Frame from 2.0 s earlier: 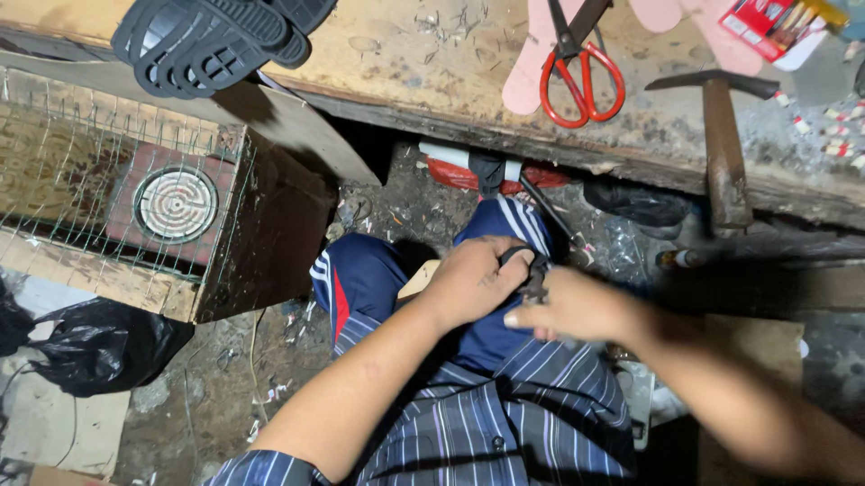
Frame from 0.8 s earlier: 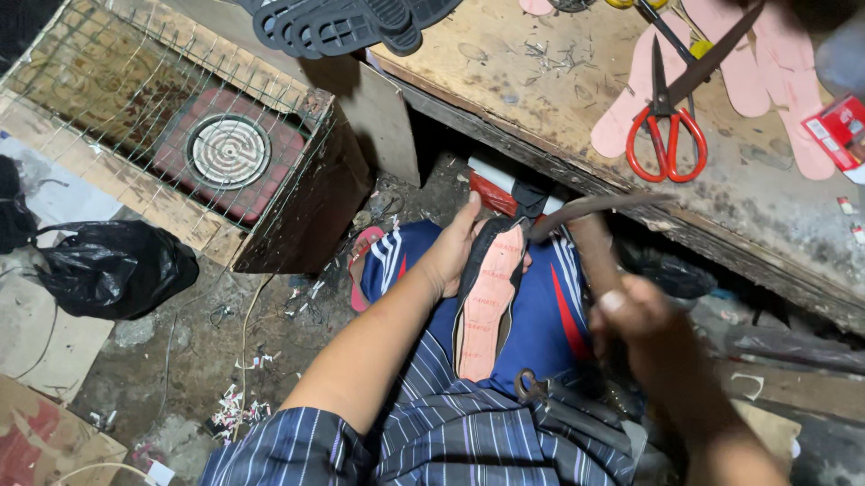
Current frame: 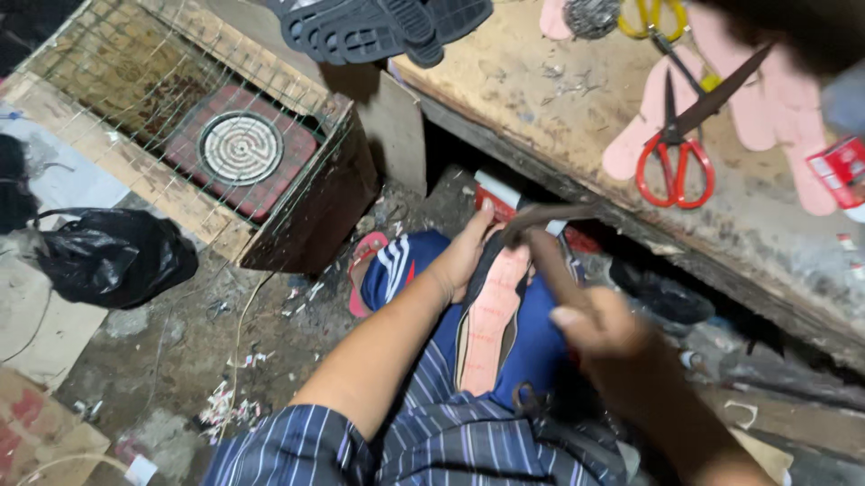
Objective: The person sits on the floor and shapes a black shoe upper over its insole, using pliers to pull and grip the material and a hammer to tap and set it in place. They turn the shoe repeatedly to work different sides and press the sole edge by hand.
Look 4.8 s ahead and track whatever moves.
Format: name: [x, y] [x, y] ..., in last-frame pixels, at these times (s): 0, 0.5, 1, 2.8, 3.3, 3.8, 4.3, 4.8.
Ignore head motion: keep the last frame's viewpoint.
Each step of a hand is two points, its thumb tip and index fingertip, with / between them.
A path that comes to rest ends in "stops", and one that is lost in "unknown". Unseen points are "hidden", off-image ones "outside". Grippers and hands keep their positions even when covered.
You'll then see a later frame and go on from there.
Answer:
black shoe with pink insole: [492, 311] [494, 321] [460, 257] [199, 213] [192, 217] [172, 279] [255, 288] [324, 273]
wooden-handled hammer: [554, 263] [540, 295] [770, 212] hidden hidden hidden hidden hidden
grey-handled metal pliers: [561, 425] [561, 425] [561, 425] hidden hidden hidden [527, 373] [473, 371]
left hand: [488, 200]/[531, 238] [486, 205]/[532, 238] [480, 243]/[488, 204] [247, 196]/[240, 151] [243, 191]/[233, 150] [222, 222]/[185, 191] [249, 300]/[196, 265] [337, 281]/[302, 229]
right hand: [562, 327]/[567, 324] [566, 335]/[575, 339] [737, 256]/[785, 248] unknown

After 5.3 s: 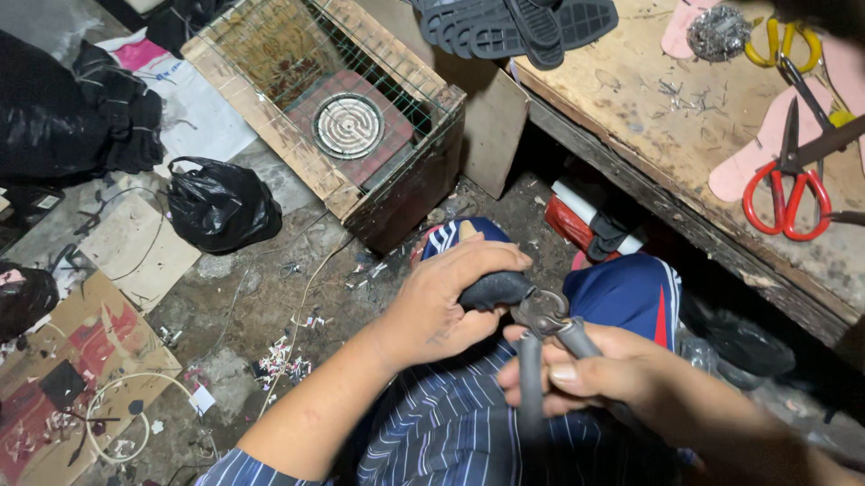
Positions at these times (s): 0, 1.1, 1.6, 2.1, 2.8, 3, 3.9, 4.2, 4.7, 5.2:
black shoe with pink insole: [489, 283] [520, 249] [468, 228] [490, 237] [562, 263] [541, 257] [529, 250] [550, 269] [578, 243] [616, 281]
grey-handled metal pliers: [551, 344] [548, 292] [522, 303] [516, 276] [598, 271] [567, 269] [568, 285] [588, 291] [611, 277] [627, 315]
left hand: [500, 309]/[517, 262] [508, 280]/[533, 213] [469, 224]/[474, 189] [480, 245]/[494, 202] [546, 266]/[566, 208] [524, 262]/[545, 207] [521, 251]/[527, 217] [544, 268]/[549, 232] [571, 241]/[580, 213] [616, 278]/[637, 253]
right hand: [562, 364]/[519, 343] [538, 283]/[534, 278] [513, 301]/[483, 286] [504, 290]/[505, 297] [577, 286]/[588, 260] [548, 268]/[561, 249] [558, 306]/[558, 256] [566, 306]/[574, 276] [579, 280]/[591, 262] [606, 357]/[626, 339]

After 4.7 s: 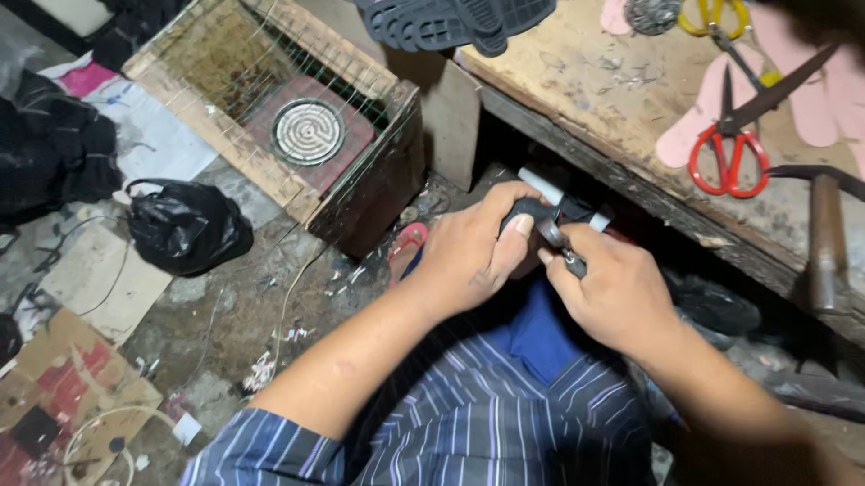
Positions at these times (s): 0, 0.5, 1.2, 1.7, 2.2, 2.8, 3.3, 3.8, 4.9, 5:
black shoe with pink insole: [530, 227] [571, 260] [548, 269] [538, 275] [533, 273] [535, 271] [513, 261] [521, 260] [506, 254] [507, 256]
grey-handled metal pliers: [568, 257] [599, 297] [585, 319] [568, 326] [549, 319] [556, 341] [517, 335] [529, 299] [538, 325] [522, 327]
left hand: [522, 225]/[529, 196] [570, 257]/[588, 231] [562, 284]/[570, 261] [548, 293]/[557, 266] [537, 292]/[544, 264] [531, 293]/[537, 260] [499, 259]/[501, 236] [517, 270]/[511, 245] [489, 266]/[486, 239] [491, 266]/[485, 240]
right hand: [537, 263]/[548, 245] [573, 336]/[592, 317] [582, 337]/[594, 313] [559, 329]/[577, 313] [546, 325]/[564, 316] [530, 339]/[515, 333] [514, 328]/[507, 303] [520, 301]/[526, 288] [496, 297]/[475, 299] [492, 297]/[482, 302]

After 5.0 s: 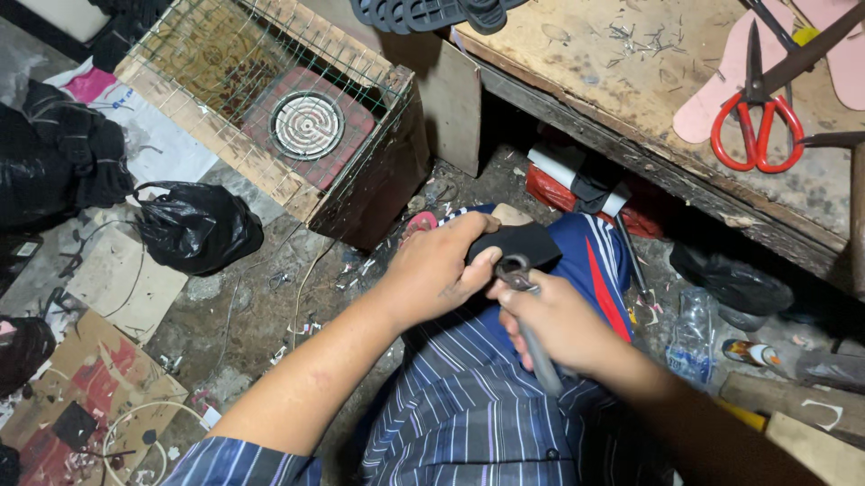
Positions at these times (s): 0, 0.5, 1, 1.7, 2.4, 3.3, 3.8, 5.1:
black shoe with pink insole: [514, 244] [500, 243] [505, 246] [510, 286] [536, 286] [539, 298] [536, 284] [521, 239]
wooden-handled hammer: [858, 196] [858, 196] [858, 196] [749, 263] [845, 259] [663, 176] [649, 297] [709, 329]
grey-handled metal pliers: [530, 321] [503, 303] [574, 357] [592, 361] stops
left hand: [497, 256]/[490, 229] [467, 250]/[450, 230] [474, 270]/[475, 228] [534, 231]/[543, 221] [561, 173]/[580, 226] [541, 164]/[587, 228] [558, 237]/[576, 218] [542, 261]/[537, 204]
right hand: [501, 287]/[491, 292] [506, 328]/[508, 312] [613, 352]/[601, 306] [717, 294]/[725, 272] [706, 283]/[683, 298] [671, 263]/[672, 271] [608, 330]/[618, 314] [662, 335]/[667, 284]

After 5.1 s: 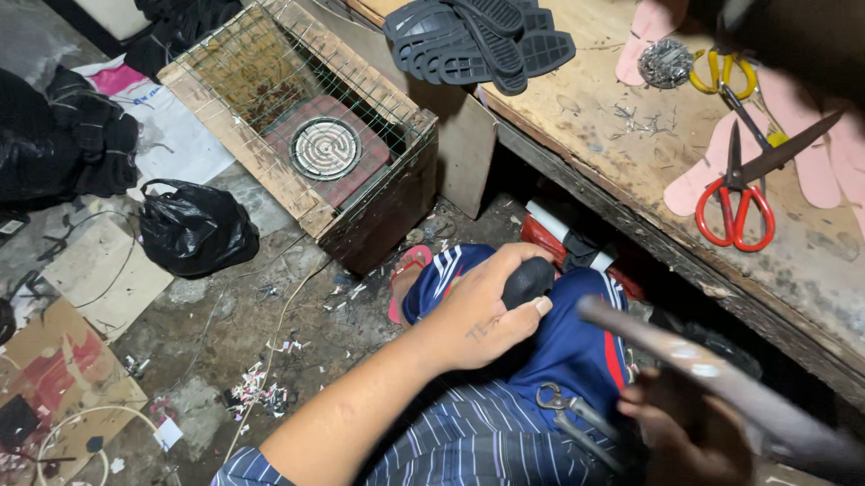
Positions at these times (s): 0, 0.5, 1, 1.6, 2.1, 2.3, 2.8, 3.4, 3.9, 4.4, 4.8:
black shoe with pink insole: [524, 286] [513, 287] [494, 298] [526, 300] [540, 314] [549, 307] [531, 304] [482, 289] [477, 292] [504, 302] [517, 283]
wooden-handled hammer: [689, 392] [644, 350] [651, 320] [699, 323] [707, 364] [705, 340] [685, 324] [615, 312] [661, 340] [707, 314] [825, 279]
left hand: [542, 309]/[542, 256] [531, 309]/[536, 261] [514, 325]/[522, 284] [586, 327]/[591, 292] [599, 339]/[596, 317] [607, 329]/[599, 312] [536, 306]/[552, 287] [482, 285]/[493, 250] [480, 278]/[489, 253] [518, 246]/[518, 213] [490, 232]/[479, 206]
right hand: [644, 395]/[651, 346] [633, 376]/[638, 337] [644, 378]/[659, 324] [704, 387]/[725, 337] [691, 395]/[719, 356] [697, 393]/[709, 360] [676, 384]/[686, 332] [623, 358]/[629, 313] [660, 378]/[650, 344] [709, 352]/[731, 325] [780, 315]/[814, 305]

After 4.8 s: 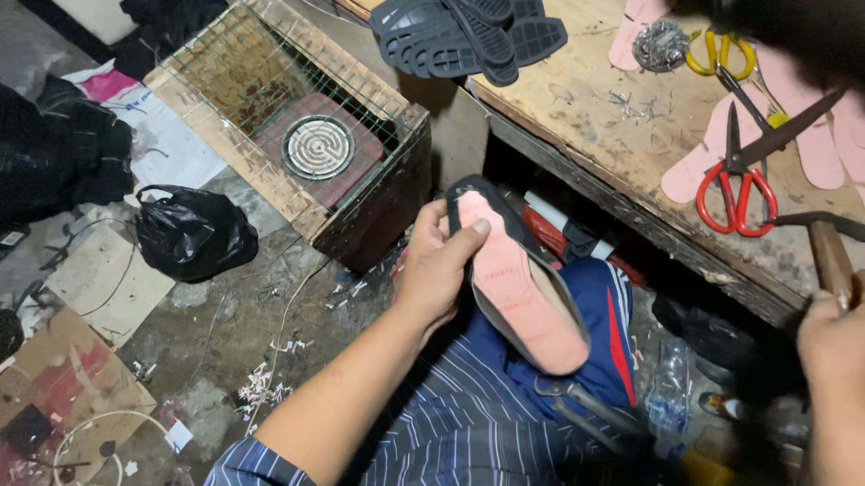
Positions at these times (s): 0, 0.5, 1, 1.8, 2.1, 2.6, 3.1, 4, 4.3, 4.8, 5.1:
black shoe with pink insole: [515, 277] [568, 320] [520, 341] [521, 340] [526, 332] [494, 285] [509, 266] [554, 331] [531, 242] [510, 229] [507, 234]
grey-handled metal pliers: [587, 409] [587, 409] [587, 409] [587, 409] [587, 409] [575, 398] [593, 380] [619, 404] [570, 289] [557, 257] [561, 288]
left hand: [485, 226]/[473, 199] [506, 362]/[518, 302] [536, 355]/[540, 262] [558, 353]/[551, 259] [563, 350]/[546, 256] [515, 322]/[486, 219] [516, 306]/[506, 216] [565, 357]/[573, 281] [541, 269]/[530, 183] [527, 216]/[506, 145] [524, 226]/[493, 146]
right hand: [786, 298]/[821, 287] [623, 305]/[640, 255] [564, 329]/[552, 294] [562, 319]/[558, 304] [585, 324]/[590, 313] [584, 423]/[598, 398] [583, 431]/[587, 350] [602, 424]/[591, 395] [553, 300]/[570, 280] [534, 268]/[530, 263] [559, 298]/[552, 273]

